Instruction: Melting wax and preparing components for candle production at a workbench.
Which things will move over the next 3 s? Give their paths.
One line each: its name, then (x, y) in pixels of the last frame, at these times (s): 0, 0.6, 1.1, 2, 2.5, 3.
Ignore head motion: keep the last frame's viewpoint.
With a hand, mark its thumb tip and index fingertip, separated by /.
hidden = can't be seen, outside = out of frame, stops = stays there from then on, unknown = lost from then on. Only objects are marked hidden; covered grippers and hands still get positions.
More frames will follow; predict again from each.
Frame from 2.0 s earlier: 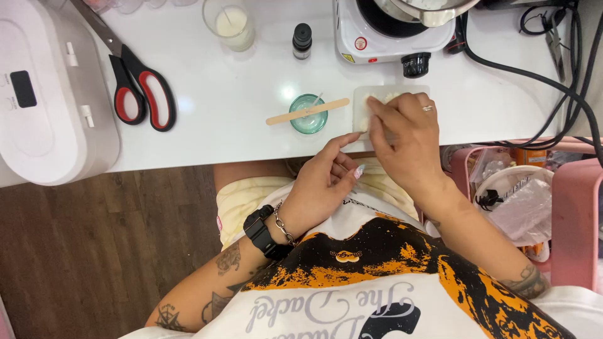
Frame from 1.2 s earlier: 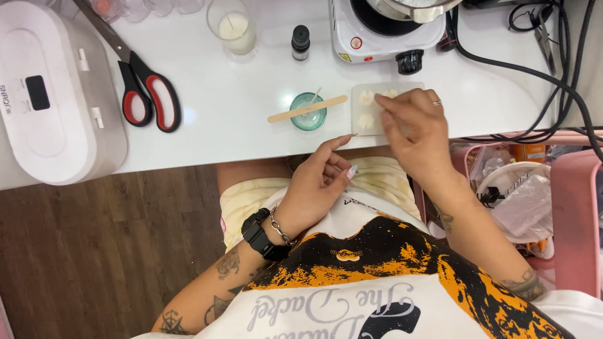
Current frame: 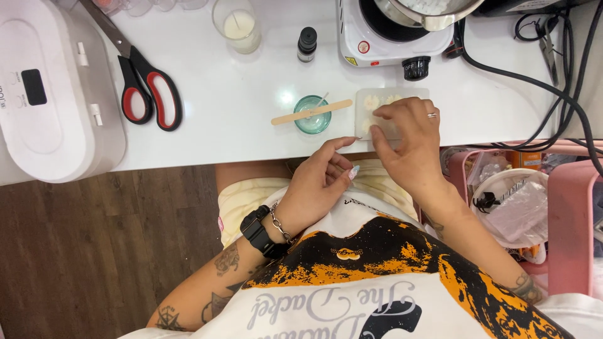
left hand: (352, 176)/(353, 141) (352, 175)/(354, 140) (352, 176)/(354, 139) (352, 177)/(353, 140) (353, 177)/(356, 142) (305, 207)/(307, 174)
right hand: (375, 131)/(378, 113) (397, 122)/(400, 118) (367, 122)/(362, 101) (369, 124)/(370, 114) (498, 59)/(515, 51) outside

